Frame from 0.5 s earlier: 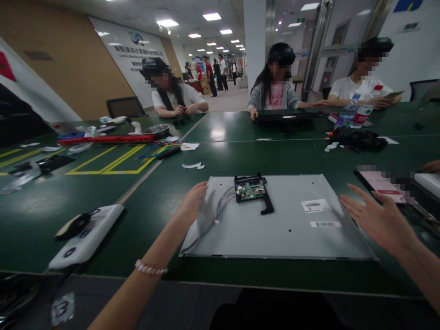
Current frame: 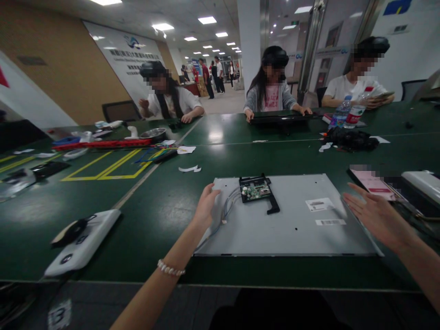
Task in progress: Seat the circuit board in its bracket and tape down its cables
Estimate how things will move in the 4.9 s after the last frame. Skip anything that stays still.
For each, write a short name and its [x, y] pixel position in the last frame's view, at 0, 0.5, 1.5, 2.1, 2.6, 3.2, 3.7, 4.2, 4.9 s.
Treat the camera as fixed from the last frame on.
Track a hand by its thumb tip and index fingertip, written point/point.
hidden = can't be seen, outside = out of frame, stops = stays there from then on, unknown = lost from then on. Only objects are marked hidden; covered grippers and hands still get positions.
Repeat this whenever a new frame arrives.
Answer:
green circuit board in black bracket: [256, 191] [256, 191] [264, 198] [276, 207] [273, 204] [268, 199] [268, 197] [271, 195] [275, 196]
short white tape strip: [197, 170] [197, 170] [197, 170] [197, 170] [197, 170] [197, 170] [214, 167] [233, 165] [279, 184]
left hand: [220, 191]/[219, 185] [227, 195]/[217, 181] [257, 208]/[254, 173] [268, 219]/[266, 183] [263, 220]/[264, 184] [234, 184]/[234, 174] [200, 169]/[198, 171] [232, 167]/[234, 169] [274, 187]/[278, 190]
right hand: [362, 192]/[349, 185] [341, 199]/[342, 183] [276, 203]/[267, 173] [288, 211]/[283, 180] [286, 214]/[279, 184] [286, 211]/[283, 184] [288, 206]/[286, 180] [285, 212]/[282, 180] [285, 214]/[282, 181]

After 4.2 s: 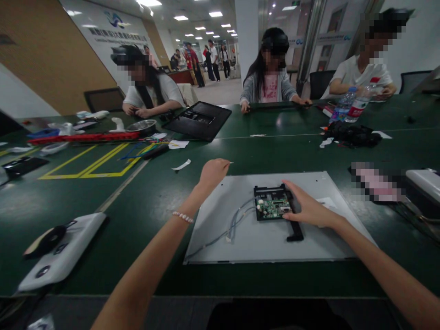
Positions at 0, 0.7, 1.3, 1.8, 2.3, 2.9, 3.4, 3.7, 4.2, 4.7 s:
short white tape strip: [229, 163] [279, 185] [279, 184] [277, 189] stops
long white tape strip: [181, 166] [181, 166] [181, 166] [181, 166] [186, 166] [183, 166] [185, 166] [183, 163] [200, 180] [227, 206]
left hand: [229, 167]/[230, 168] [274, 188]/[277, 191] [276, 189]/[278, 191] [243, 164]/[245, 161] [184, 172]/[183, 163] [173, 171]/[176, 168] [175, 171]/[179, 166] [178, 169]/[181, 171] [194, 185]/[197, 184] [233, 219]/[240, 220]

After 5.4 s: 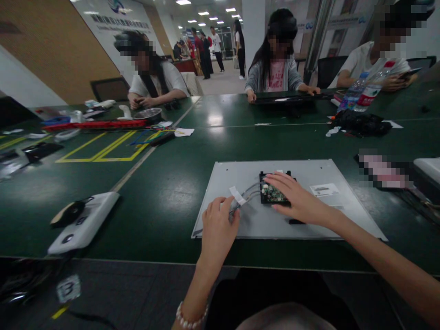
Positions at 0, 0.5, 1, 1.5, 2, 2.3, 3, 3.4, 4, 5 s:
gray metal display panel: [280, 198] [280, 198] [280, 198] [280, 198] [280, 198] [280, 198] [280, 198] [275, 197] [266, 195] [233, 197]
long white tape strip: [237, 195] [238, 196] [241, 193] [241, 194] [241, 195] [244, 197] [146, 186] stops
gray cable bundle: [235, 206] [233, 207] [248, 192] [250, 192] [250, 191] [251, 190] [134, 193] stops
left hand: [235, 211]/[237, 200] [234, 211]/[236, 200] [239, 213]/[248, 204] [240, 215]/[249, 206] [242, 208]/[248, 204] [246, 206]/[246, 196] [219, 192]/[215, 180] [200, 183]/[206, 177] [197, 179]/[200, 174] [178, 224]/[158, 212]
right hand: [275, 205]/[264, 181] [252, 205]/[248, 207] [254, 207]/[251, 209] [253, 216]/[249, 214] [254, 235]/[246, 216] [255, 239]/[246, 220] [355, 194]/[352, 181] [365, 182]/[352, 173] unknown

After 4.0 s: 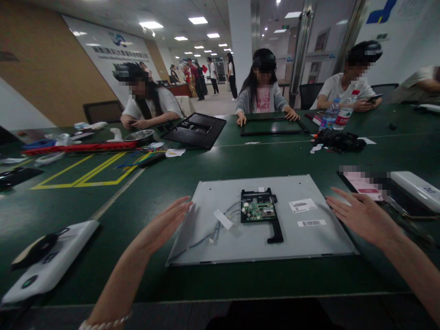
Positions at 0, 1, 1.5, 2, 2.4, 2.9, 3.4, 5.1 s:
gray metal display panel: [257, 217] [224, 222] [202, 218] [188, 216] stops
green circuit board in black bracket: [258, 209] [258, 209] [258, 209] [258, 209] [258, 209] [258, 209] [171, 205] [149, 203]
short white tape strip: [261, 190] [261, 190] [261, 190] [261, 190] [261, 190] [261, 190] [261, 190] [179, 163]
left hand: [187, 204]/[190, 199] [164, 256]/[143, 243] [136, 249]/[108, 242] unknown

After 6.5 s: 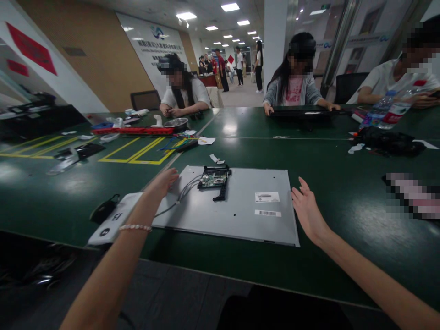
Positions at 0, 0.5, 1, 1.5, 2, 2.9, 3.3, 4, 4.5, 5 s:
gray metal display panel: [228, 204] [234, 207] [247, 210] [267, 214] [287, 216] [299, 216] stops
green circuit board in black bracket: [214, 180] [214, 180] [214, 180] [214, 180] [214, 180] [214, 180] [284, 189] [304, 209] [298, 209] [298, 209]
right hand: [301, 188]/[300, 178] [322, 188]/[311, 181] [343, 190]/[330, 182] [366, 195]/[354, 186] [383, 197]/[371, 186] [298, 207]/[292, 169] [286, 202]/[279, 163] [315, 223]/[311, 183] [337, 230]/[330, 201] [333, 226]/[326, 202]

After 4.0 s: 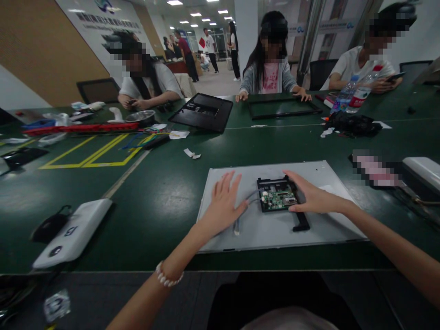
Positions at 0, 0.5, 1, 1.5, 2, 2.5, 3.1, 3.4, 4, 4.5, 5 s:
short white tape strip: [188, 152] [188, 152] [184, 151] [184, 150] [262, 163] [280, 174] [280, 174] [277, 178] stops
long white tape strip: [196, 157] [196, 157] [196, 157] [196, 157] [196, 157] [196, 157] [196, 157] [196, 157] [189, 154] [218, 170] [237, 204]
left hand: [246, 202]/[241, 177] [258, 219]/[258, 183] [204, 159]/[203, 159] [206, 155]/[204, 155] [260, 165]/[263, 167] [275, 177]/[274, 180] [276, 179]/[276, 181] [256, 163]/[261, 163] [191, 157]/[190, 154] [219, 176]/[223, 179] [245, 222]/[255, 215]
right hand: [290, 209]/[285, 171] [310, 211]/[303, 185] [307, 208]/[300, 187] [307, 207]/[300, 187] [299, 209]/[293, 175] [285, 207]/[282, 170] [285, 208]/[283, 171] [286, 203]/[285, 169] [289, 195]/[288, 169] [291, 189]/[289, 165] [267, 220]/[253, 203]

